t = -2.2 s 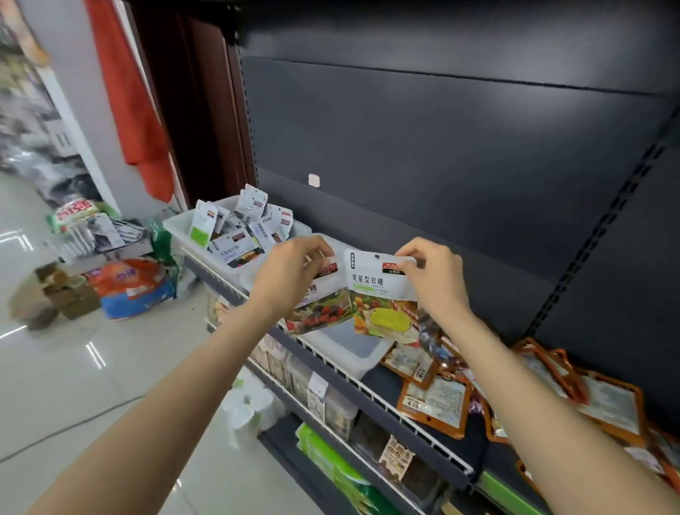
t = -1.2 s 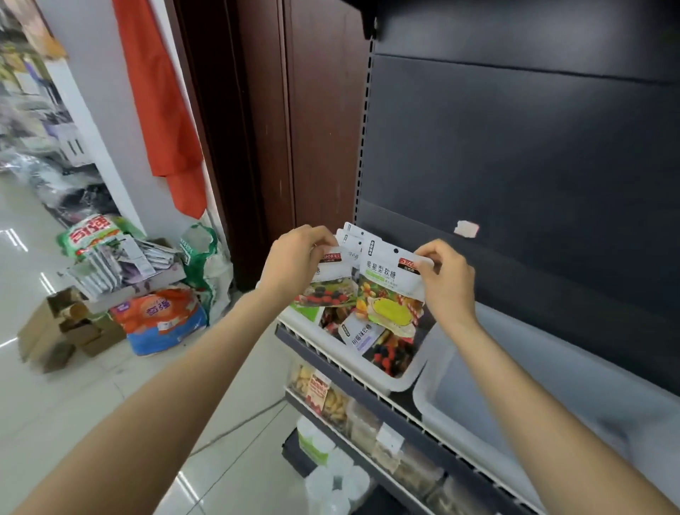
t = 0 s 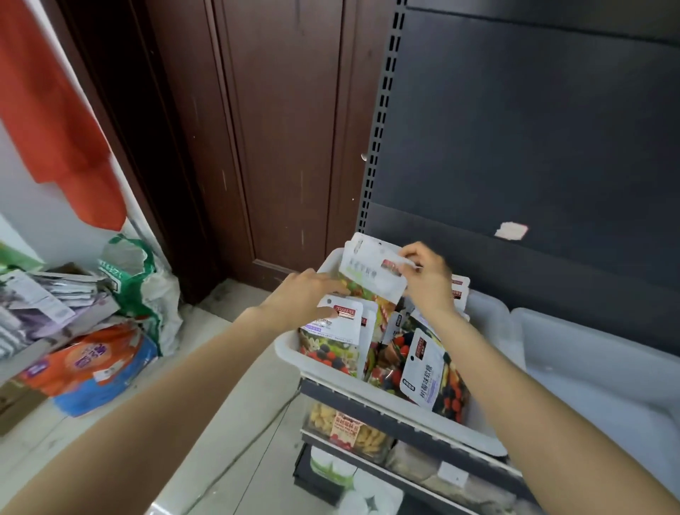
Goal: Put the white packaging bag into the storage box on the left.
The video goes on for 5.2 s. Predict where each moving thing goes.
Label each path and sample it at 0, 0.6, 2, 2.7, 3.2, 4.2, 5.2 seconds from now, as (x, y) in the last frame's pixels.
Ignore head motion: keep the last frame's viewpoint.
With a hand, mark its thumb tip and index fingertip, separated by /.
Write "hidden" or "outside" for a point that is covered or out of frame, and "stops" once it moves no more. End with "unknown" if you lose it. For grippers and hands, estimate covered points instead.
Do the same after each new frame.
white berry candy pouch: (331, 336) (320, 325) stops
white and green candy pouch: (374, 278) (353, 308) stops
left hand: (338, 308)/(349, 288) (349, 294)/(357, 274) outside outside outside outside outside
right hand: (402, 263)/(395, 258) (402, 293)/(396, 280) outside outside outside outside outside

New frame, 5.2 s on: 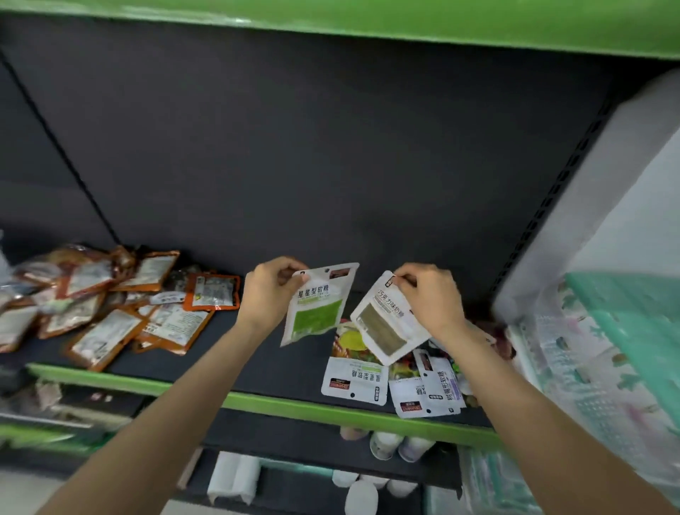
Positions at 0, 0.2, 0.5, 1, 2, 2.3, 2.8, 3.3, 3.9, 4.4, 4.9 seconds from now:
white and green candy pouch: (318, 304) (272, 308) (154, 340) outside outside outside outside outside outside outside hidden
white pouch with brown label: (389, 319) (329, 313) (199, 322) outside outside outside outside outside outside outside hidden
left hand: (306, 273)/(309, 272) (262, 278)/(265, 279) (144, 303)/(144, 306) outside outside outside outside outside outside outside outside
right hand: (396, 277)/(391, 276) (334, 272)/(328, 272) (201, 287)/(195, 289) outside outside outside outside outside outside outside outside

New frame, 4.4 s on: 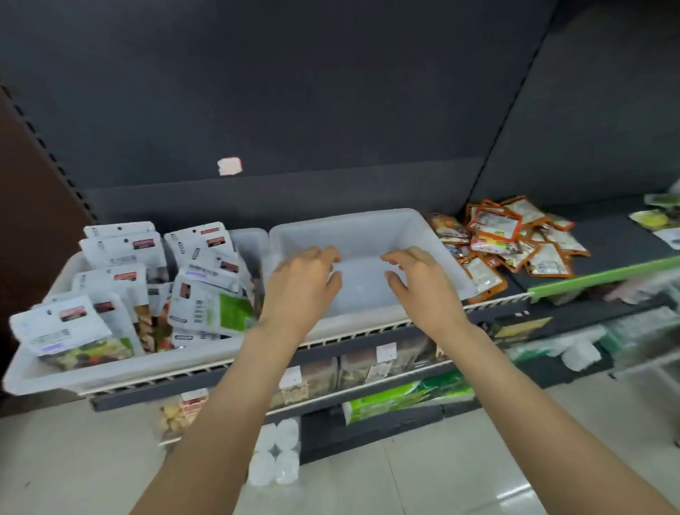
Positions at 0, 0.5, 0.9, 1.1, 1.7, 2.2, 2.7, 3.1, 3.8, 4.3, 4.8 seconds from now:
left hand: (335, 266)/(337, 253) (582, 244)/(578, 237) outside outside outside outside outside outside outside outside outside
right hand: (390, 268)/(383, 253) (642, 264)/(632, 252) outside outside outside outside outside outside outside outside outside

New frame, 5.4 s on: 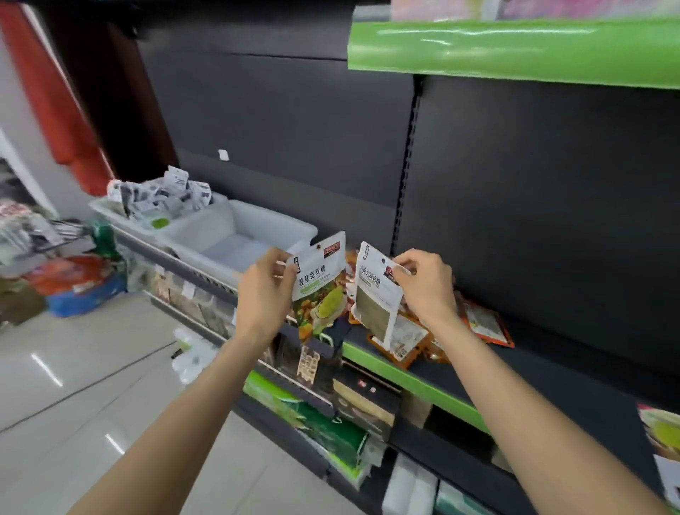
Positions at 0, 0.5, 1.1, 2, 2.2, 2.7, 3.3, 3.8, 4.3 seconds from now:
white and green candy pouch: (320, 285) (201, 239) (121, 180) (110, 162) (110, 170) (133, 203) (106, 196) hidden hidden
white pouch with brown label: (377, 294) (244, 241) (169, 189) (151, 201) (146, 200) (138, 196) (124, 182) hidden hidden
left hand: (291, 259)/(294, 266) (175, 214)/(178, 216) (96, 167)/(98, 168) (97, 155)/(101, 156) (105, 161)/(108, 162) (130, 198)/(137, 191) (134, 191)/(146, 188) (203, 235)/(217, 232) (374, 337)/(392, 331)
right hand: (398, 264)/(390, 262) (260, 214)/(257, 217) (190, 176)/(184, 176) (163, 201)/(170, 195) (157, 199)/(169, 192) (150, 207)/(161, 197) (151, 197)/(160, 192) (236, 270)/(251, 270) (407, 392)/(419, 390)

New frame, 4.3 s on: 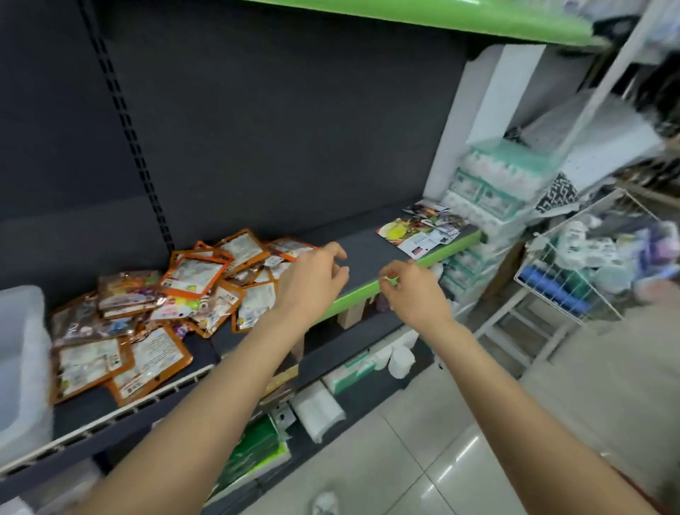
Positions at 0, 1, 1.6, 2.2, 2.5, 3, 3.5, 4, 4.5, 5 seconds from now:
white and green candy pouch: (406, 238) (406, 238) (396, 229) (385, 228) (386, 223) (399, 209) (407, 206) (403, 186) (392, 184) (295, 210)
white berry candy pouch: hidden (440, 223) (440, 223) (420, 219) (419, 214) (420, 201) (419, 194) (419, 198) (403, 200) (312, 249)
white pouch with yellow label: hidden (483, 176) (483, 176) (483, 176) (483, 176) (483, 176) (483, 176) (468, 188) (461, 163) (395, 193)
left hand: (346, 262)/(346, 251) (426, 225)/(418, 218) (422, 240)/(402, 221) (402, 234)/(394, 233) (398, 226)/(394, 229) (407, 199)/(408, 203) (413, 200)/(414, 200) (407, 194)/(408, 193) (386, 181)/(386, 180) (283, 226)/(277, 220)
right hand: (383, 276)/(381, 272) (453, 215)/(448, 206) (448, 229)/(437, 214) (427, 238)/(411, 216) (423, 224)/(418, 226) (414, 195)/(417, 199) (426, 196)/(418, 197) (448, 208)/(443, 208) (432, 171)/(430, 174) (345, 199)/(343, 204)

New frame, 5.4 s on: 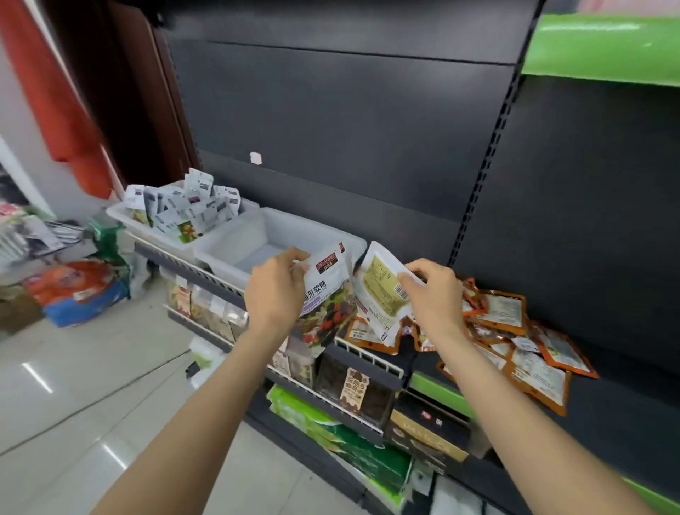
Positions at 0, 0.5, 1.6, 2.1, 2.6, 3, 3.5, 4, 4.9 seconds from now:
white and green candy pouch: (343, 255) (226, 185) (170, 165) hidden hidden hidden hidden hidden hidden
white berry candy pouch: (324, 299) (217, 222) (162, 195) (169, 213) (159, 203) (159, 203) hidden hidden hidden
white pouch with yellow label: (384, 292) (227, 198) (155, 169) (154, 189) (154, 189) (154, 189) hidden hidden hidden
left hand: (298, 258)/(305, 256) (189, 194)/(195, 194) (145, 168)/(154, 168) (165, 201)/(172, 192) (174, 189)/(187, 183) (262, 219)/(274, 217) (474, 303)/(481, 302) outside outside
right hand: (404, 274)/(394, 279) (266, 202)/(260, 206) (190, 184)/(207, 171) (179, 200)/(194, 188) (204, 200)/(207, 197) (297, 236)/(303, 235) (521, 369)/(528, 359) outside outside

